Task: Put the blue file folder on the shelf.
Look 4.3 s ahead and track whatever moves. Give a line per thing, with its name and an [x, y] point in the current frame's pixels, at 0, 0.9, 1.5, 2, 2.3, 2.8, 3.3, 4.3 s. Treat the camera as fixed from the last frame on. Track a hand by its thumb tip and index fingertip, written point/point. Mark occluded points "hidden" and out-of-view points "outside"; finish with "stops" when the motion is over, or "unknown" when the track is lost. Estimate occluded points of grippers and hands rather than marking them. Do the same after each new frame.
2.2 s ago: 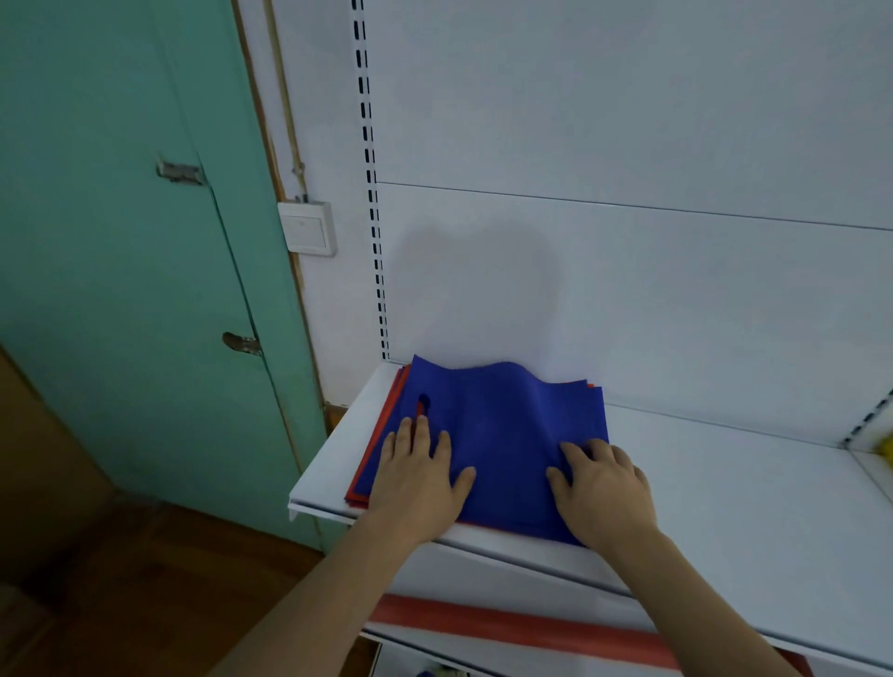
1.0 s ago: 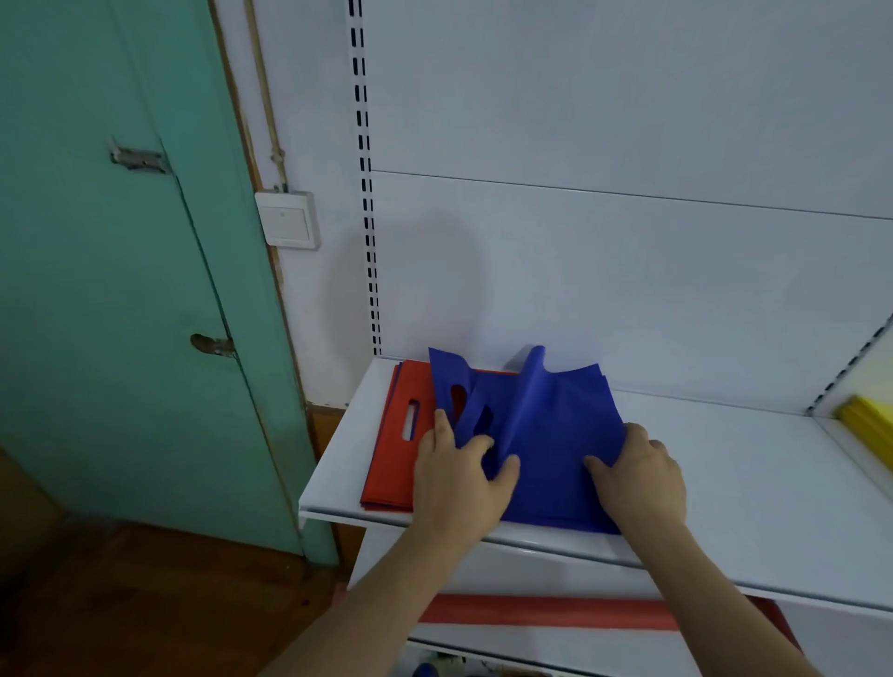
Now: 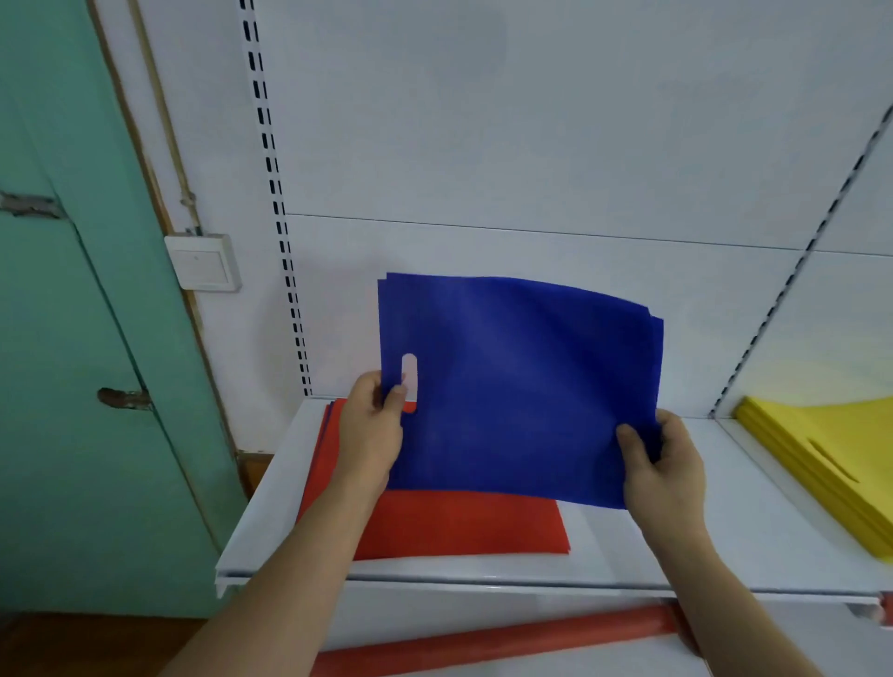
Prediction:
blue bag-style folders with handle slot: [520, 388] [691, 448] outside outside outside outside outside outside
left hand: [398, 387]/[403, 380] [543, 422]/[546, 406] outside outside outside outside outside outside
right hand: [627, 433]/[631, 421] [851, 554]/[830, 513] outside outside outside outside outside outside

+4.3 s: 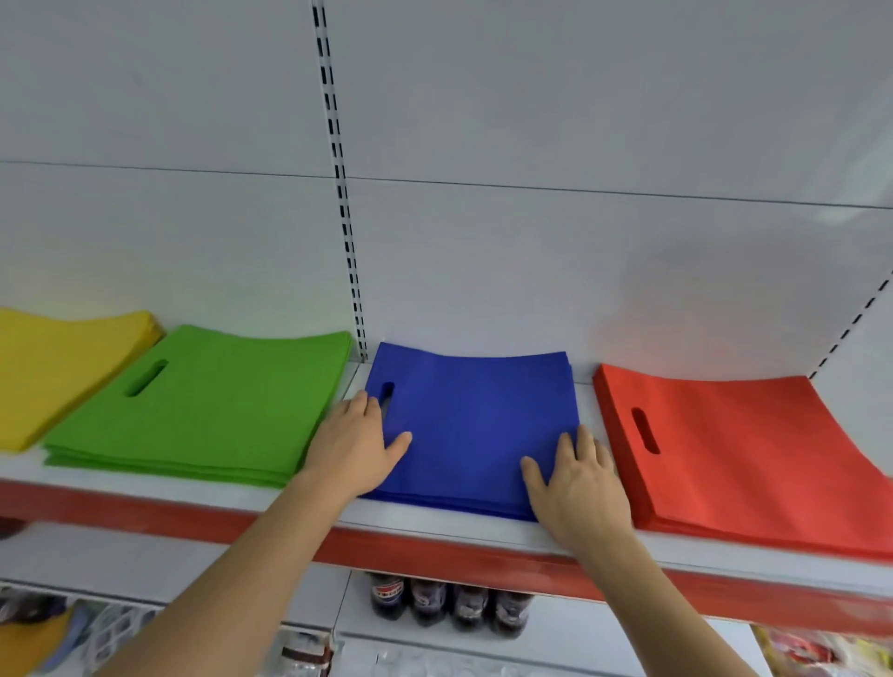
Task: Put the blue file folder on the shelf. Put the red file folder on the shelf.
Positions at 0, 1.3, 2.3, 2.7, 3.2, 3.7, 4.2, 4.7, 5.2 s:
left hand: [411, 432]/[371, 399] outside outside outside outside outside outside outside outside
right hand: [528, 460]/[569, 435] outside outside outside outside outside outside outside outside

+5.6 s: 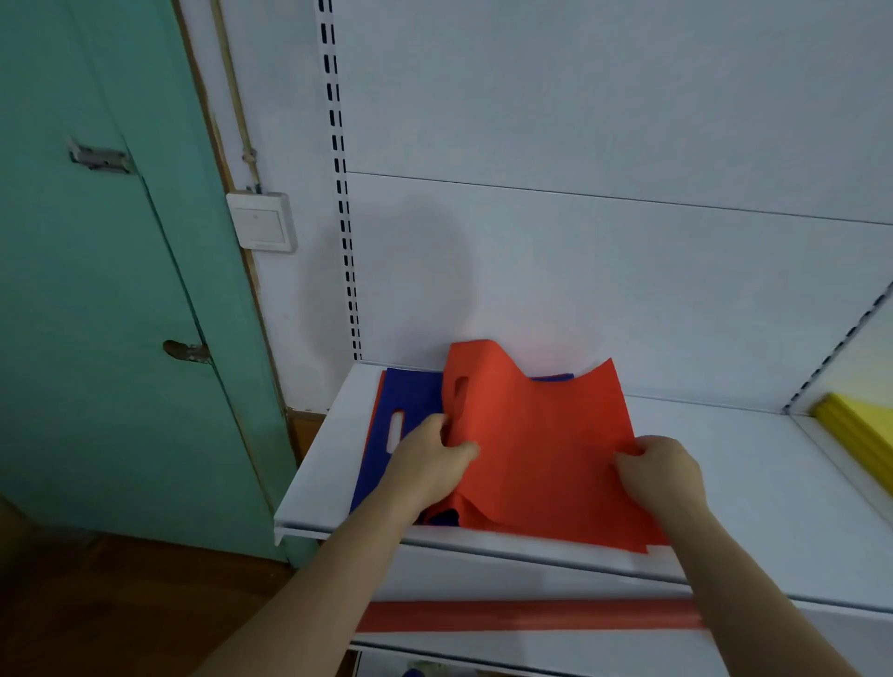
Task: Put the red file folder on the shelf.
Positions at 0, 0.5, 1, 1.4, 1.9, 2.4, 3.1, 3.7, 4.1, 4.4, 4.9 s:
red bag-style folders with handle slot: [544, 447] [539, 456] [568, 368] [575, 381] [799, 465] outside outside hidden outside outside outside
left hand: [475, 445]/[461, 424] [437, 436]/[405, 387] [430, 384]/[437, 364] [439, 380]/[457, 387] [601, 401]/[617, 375] outside outside outside outside outside outside
right hand: [621, 465]/[619, 472] [621, 478]/[642, 477] [651, 414]/[674, 400] [679, 451]/[695, 442] outside outside unknown

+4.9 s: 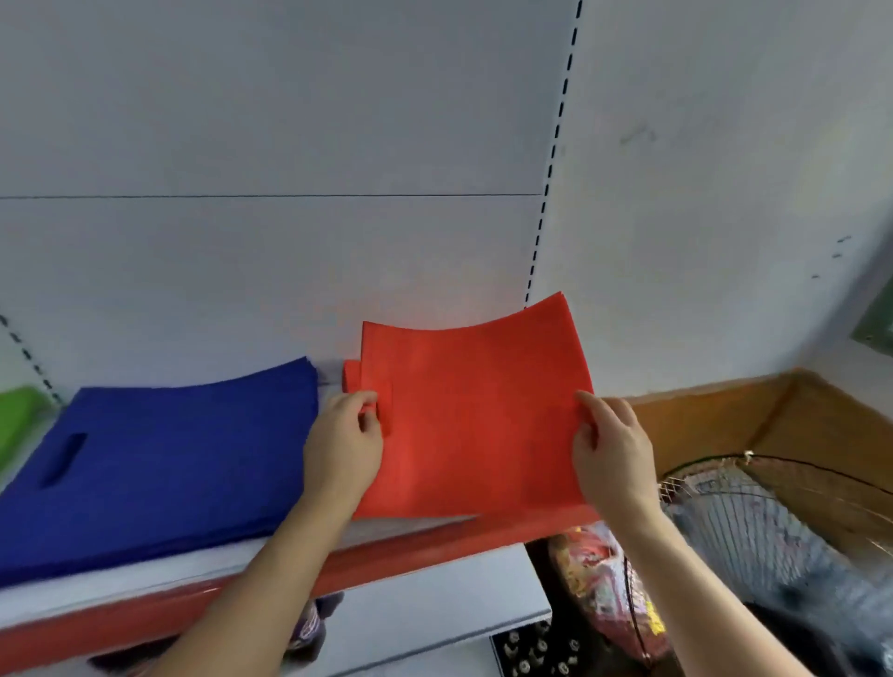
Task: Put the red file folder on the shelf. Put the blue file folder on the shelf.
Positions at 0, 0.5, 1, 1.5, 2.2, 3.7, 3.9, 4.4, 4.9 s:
red bag-style folders with handle slot: [474, 419] [453, 418] [449, 419] [465, 406] stops
left hand: [365, 412]/[373, 396] [359, 424]/[357, 417] [366, 416]/[337, 403] [118, 518]/[56, 488] outside unknown
right hand: [588, 427]/[580, 394] [538, 417]/[539, 404] [502, 408]/[518, 387] [258, 480]/[291, 417] outside unknown

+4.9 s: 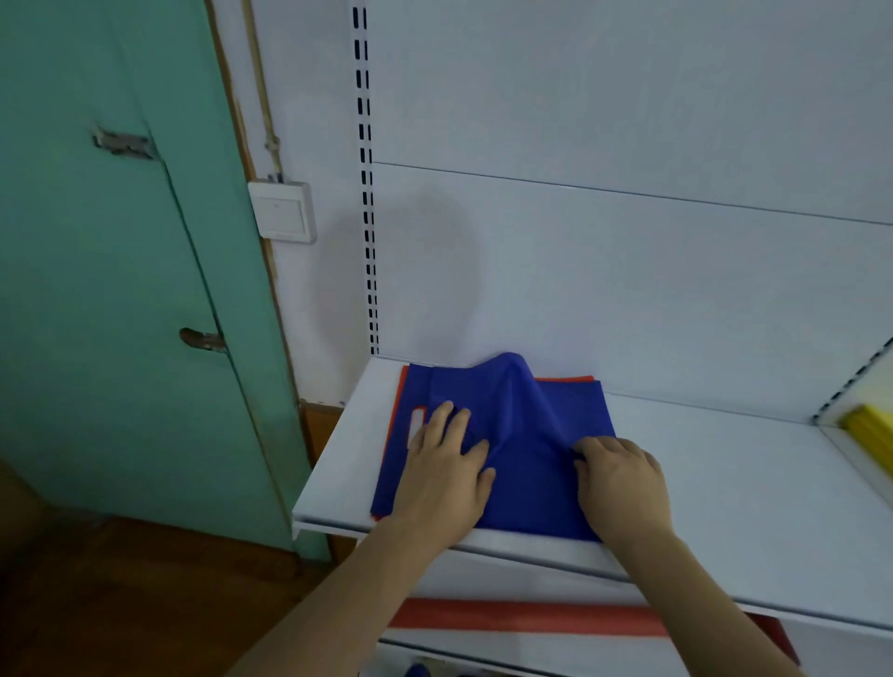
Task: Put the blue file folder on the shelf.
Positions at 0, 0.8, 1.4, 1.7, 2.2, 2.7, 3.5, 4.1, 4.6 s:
blue bag-style folders with handle slot: [509, 447] [533, 450] [552, 392] [583, 394] [704, 417] outside outside outside outside
left hand: [491, 466]/[484, 444] [484, 461]/[473, 422] [466, 385]/[445, 364] [459, 379]/[464, 346] [550, 391]/[556, 350] outside outside outside outside
right hand: [587, 467]/[578, 457] [605, 463]/[631, 452] [667, 403]/[674, 406] [685, 426]/[709, 419] [886, 525]/outside outside unknown

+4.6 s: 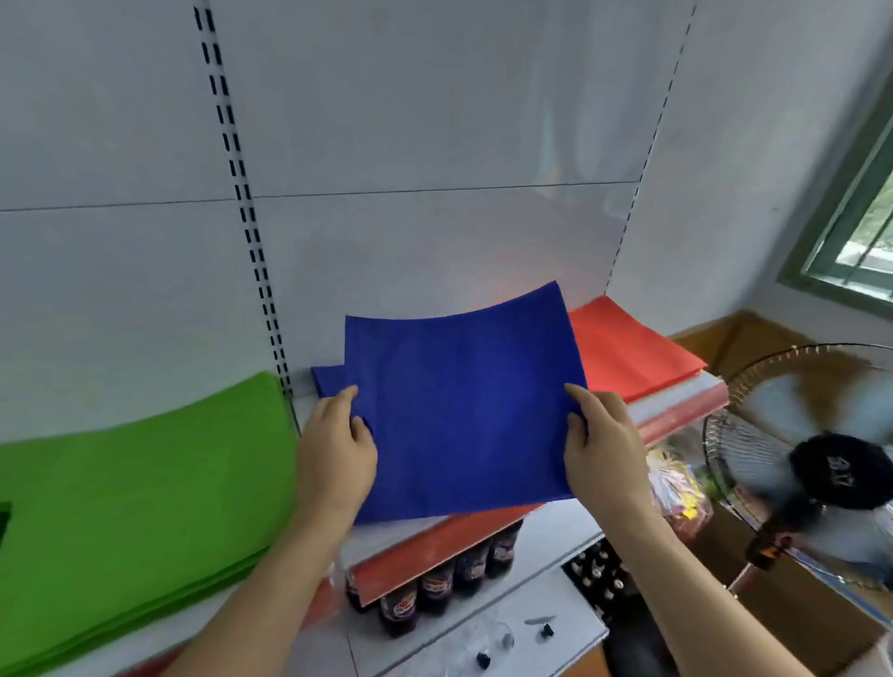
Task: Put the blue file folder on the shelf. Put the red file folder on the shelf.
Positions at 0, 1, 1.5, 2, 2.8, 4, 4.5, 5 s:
blue bag-style folders with handle slot: [463, 409] [400, 428] [402, 411] [402, 411] hidden hidden hidden hidden
left hand: [354, 420]/[351, 391] [377, 429]/[339, 432] [270, 483]/[190, 470] outside unknown
right hand: [582, 423]/[573, 391] [495, 405]/[504, 393] [380, 448]/[376, 396] outside unknown

